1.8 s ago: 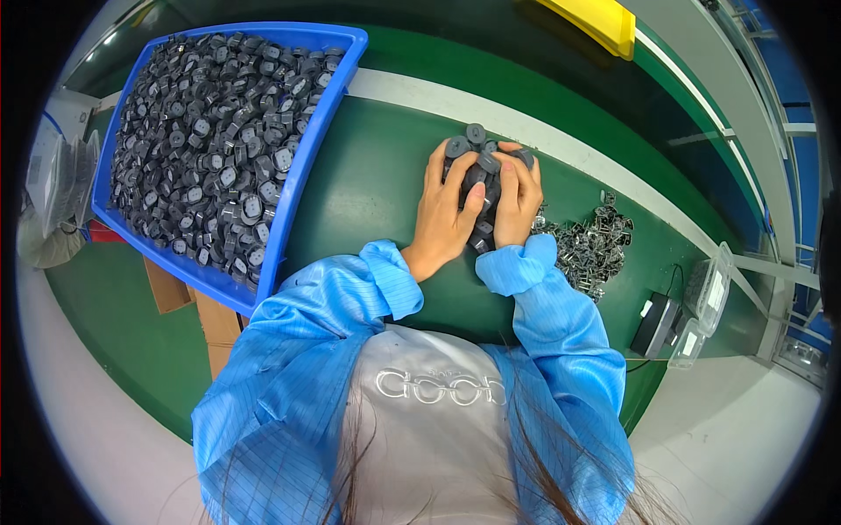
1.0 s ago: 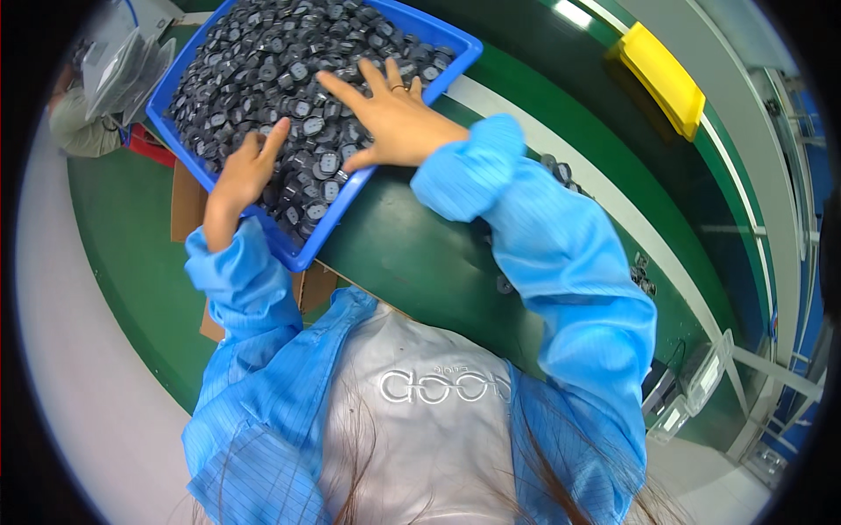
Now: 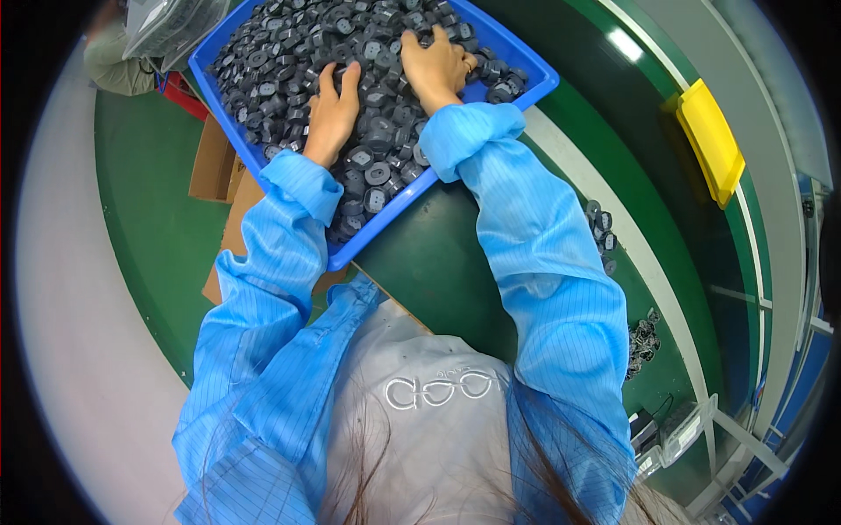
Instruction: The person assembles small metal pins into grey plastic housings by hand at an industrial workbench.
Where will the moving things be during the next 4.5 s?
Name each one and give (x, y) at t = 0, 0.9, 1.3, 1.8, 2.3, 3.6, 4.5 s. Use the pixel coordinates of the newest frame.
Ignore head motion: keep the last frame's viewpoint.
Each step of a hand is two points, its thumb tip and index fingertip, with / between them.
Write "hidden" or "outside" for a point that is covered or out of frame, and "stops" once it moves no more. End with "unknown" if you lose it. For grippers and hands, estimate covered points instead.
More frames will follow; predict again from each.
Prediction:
handful of grey plastic housings: (384, 85) (375, 55) (388, 18) (622, 163) (601, 243) (574, 261) (574, 261)
left hand: (353, 66)/(331, 65) (348, 44)/(350, 44) (355, 12)/(361, 7) (620, 177)/(617, 148) (616, 250)/(616, 226) (629, 249)/(637, 245) (635, 260)/(629, 253)
right hand: (406, 34)/(433, 31) (373, 34)/(374, 37) outside/(377, 0) (634, 173)/(632, 161) (620, 251)/(616, 242) (646, 119)/(645, 107) (679, 309)/(680, 303)

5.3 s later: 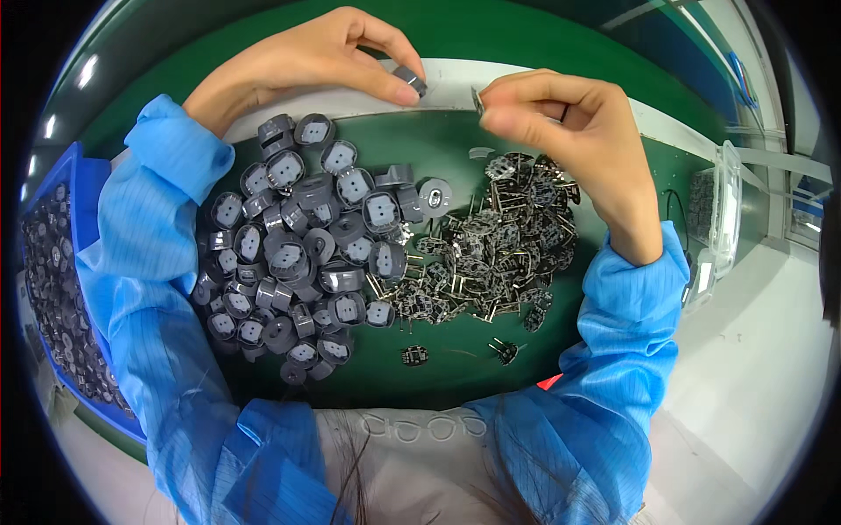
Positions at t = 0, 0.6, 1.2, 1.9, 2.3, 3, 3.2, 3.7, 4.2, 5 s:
grey plastic housing: (410, 81) (432, 92) (449, 122) (450, 79) hidden hidden hidden hidden (221, 69) (221, 69)
small circuit board with metal pins: (478, 101) (465, 108) (455, 120) (458, 87) hidden hidden hidden hidden (221, 69) (221, 69)
grey plastic housing: (435, 197) (435, 197) (435, 197) (435, 197) (435, 197) (428, 221) (431, 199) (439, 126) (429, 125) (451, 124)
small circuit board with metal pins: hidden hidden hidden hidden hidden hidden (481, 138) (480, 125) (458, 122) (440, 116)
left hand: (404, 104)/(413, 82) (415, 134)/(439, 84) (438, 149)/(440, 102) (427, 102)/(429, 70) (324, 25)/(326, 8) (408, 232)/(437, 209) (401, 218)/(435, 189) (431, 169)/(448, 139) (447, 158)/(457, 108) (427, 147)/(448, 107)
right hand: (486, 119)/(486, 109) (497, 107)/(488, 76) (475, 110)/(483, 79) (464, 125)/(470, 70) (507, 154)/(510, 138) (552, 136)/(492, 121) (543, 142)/(496, 118) (525, 145)/(526, 116) (502, 129)/(498, 101) (477, 113)/(475, 97)

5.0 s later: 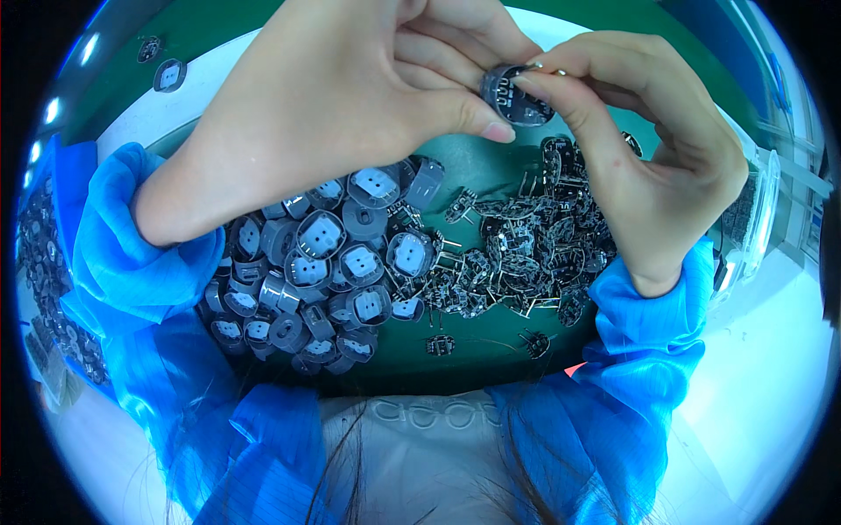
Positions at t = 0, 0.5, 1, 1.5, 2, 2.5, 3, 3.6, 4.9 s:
grey plastic housing: (515, 96) (505, 99) (480, 70) (426, 24) (357, 14) (281, 15) (208, 29) stops
small circuit board with metal pins: (526, 96) (512, 97) (492, 85) (429, 26) (361, 15) (284, 15) (208, 29) stops
grey plastic housing: hidden hidden hidden hidden hidden (378, 108) (431, 105) (466, 117) hidden
small circuit board with metal pins: hidden hidden hidden (465, 101) (510, 116) (504, 87) (494, 95) (501, 106) hidden
left hand: (470, 118)/(498, 65) (487, 120)/(506, 56) (496, 51)/(511, 16) outside (391, 51)/outside (423, 111)/(442, 40) (467, 118)/(471, 60) (485, 120)/(491, 63) (163, 66)/(180, 20)
right hand: (542, 79)/(545, 59) (515, 98)/(502, 32) (489, 76)/outside (501, 48)/outside (502, 123)/(496, 80) (514, 80)/(492, 42) (523, 82)/(537, 53) (534, 83)/(530, 49) (565, 154)/(567, 133)

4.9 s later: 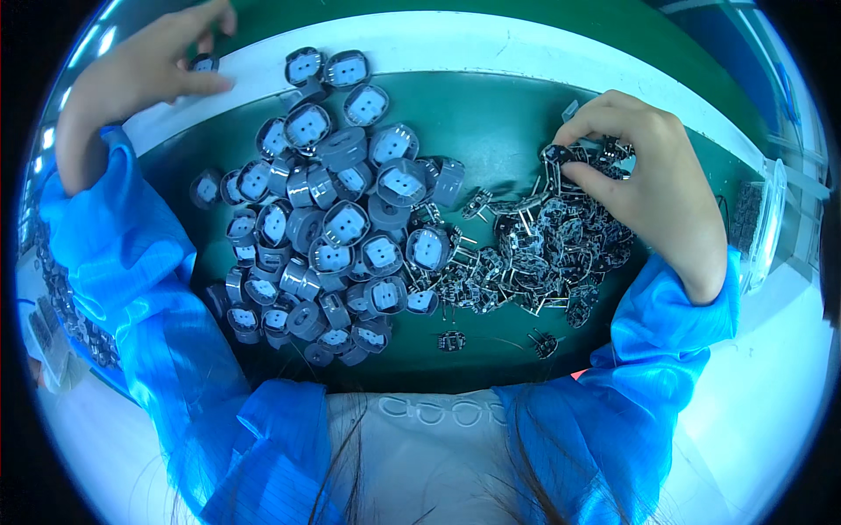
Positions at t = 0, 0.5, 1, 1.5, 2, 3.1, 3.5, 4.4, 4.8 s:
grey plastic housing: (202, 66) (367, 43) (477, 98) (482, 126) (480, 109) (486, 82) (491, 102) (497, 159) (470, 189)
small circuit board with metal pins: (561, 155) (539, 121) (507, 163) (497, 130) (493, 113) (493, 86) (503, 107) (508, 161) (485, 199)
left hand: (208, 49)/(228, 8) (367, 58)/(412, 3) (441, 139)/(485, 74) (451, 167)/(466, 94) (457, 143)/(472, 78) (451, 128)/(477, 65) (450, 148)/(482, 67) (446, 238)/(498, 135) (445, 259)/(493, 186)
right hand: (575, 161)/(577, 141) (542, 137)/(537, 112) (521, 147)/(521, 93) (537, 123)/(525, 95) (529, 110)/(511, 81) (508, 121)/(517, 57) (514, 107)/(475, 58) (516, 178)/(464, 132) (499, 211)/(500, 169)

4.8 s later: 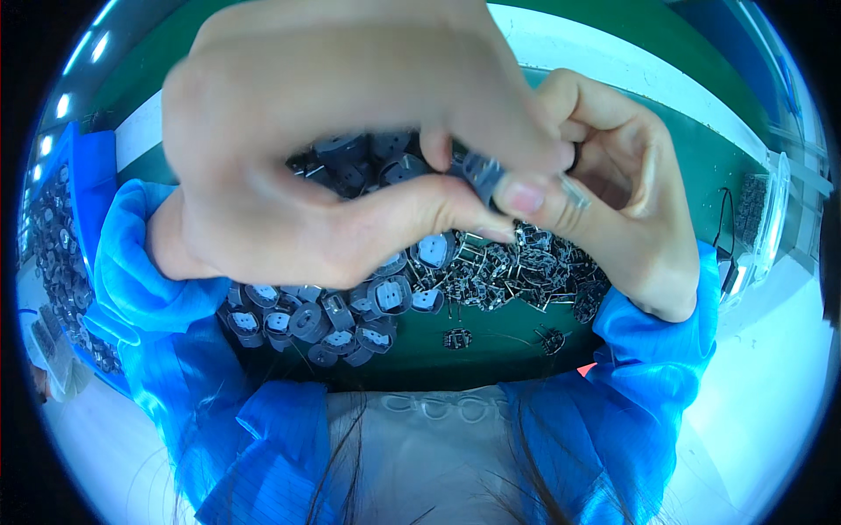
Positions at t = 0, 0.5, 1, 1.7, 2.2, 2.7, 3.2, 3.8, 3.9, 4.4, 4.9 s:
grey plastic housing: (486, 177) (528, 144) (514, 127) (528, 83) (510, 99) (483, 122) (512, 124) (499, 125) (499, 124) (556, 72) (571, 124)
small circuit board with metal pins: (506, 185) (540, 149) (526, 134) (524, 83) (503, 101) (476, 120) (505, 124) (490, 127) (490, 125) (563, 77) (589, 136)
left hand: (460, 247)/(515, 172) (453, 238)/(467, 100) (466, 198)/(519, 93) (485, 116)/(484, 15) (484, 166)/(501, 73) (451, 140)/(484, 68) (473, 164)/(505, 67) (515, 196)/(512, 79) (516, 197)/(517, 80) (424, 141)/(447, 37) (472, 183)/(525, 77)
right hand: (525, 195)/(520, 156) (571, 187)/(549, 103) (560, 180)/(543, 80) (532, 139)/(560, 40) (529, 153)/(538, 77) (507, 170)/(520, 102) (517, 181)/(545, 96) (509, 185)/(527, 108) (509, 185)/(528, 109) (553, 140)/(605, 35) (592, 162)/(560, 67)

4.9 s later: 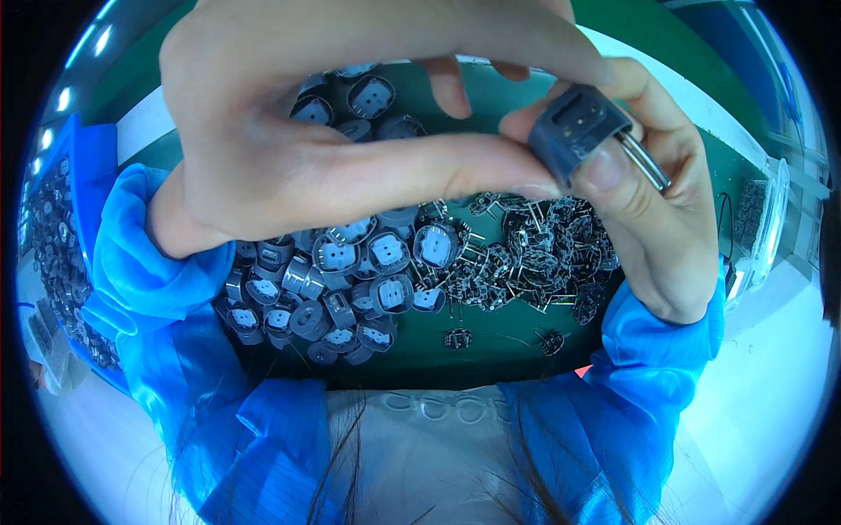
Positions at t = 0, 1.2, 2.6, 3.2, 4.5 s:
grey plastic housing: (576, 131) (524, 165) hidden hidden (158, 38)
small circuit board with metal pins: (594, 144) (535, 172) hidden hidden (158, 38)
grey plastic housing: hidden hidden (375, 64) (486, 110) (506, 136)
small circuit board with metal pins: hidden hidden (551, 91) (509, 113) (524, 140)
left hand: (473, 195)/(528, 83) (481, 230)/(561, 114) (363, 106)/(392, 48) (468, 136)/(499, 73) (453, 176)/(473, 88)
right hand: (598, 172)/(561, 70) (551, 195)/(531, 125) (575, 93)/(555, 61) (543, 115)/(542, 79) (546, 133)/(547, 103)

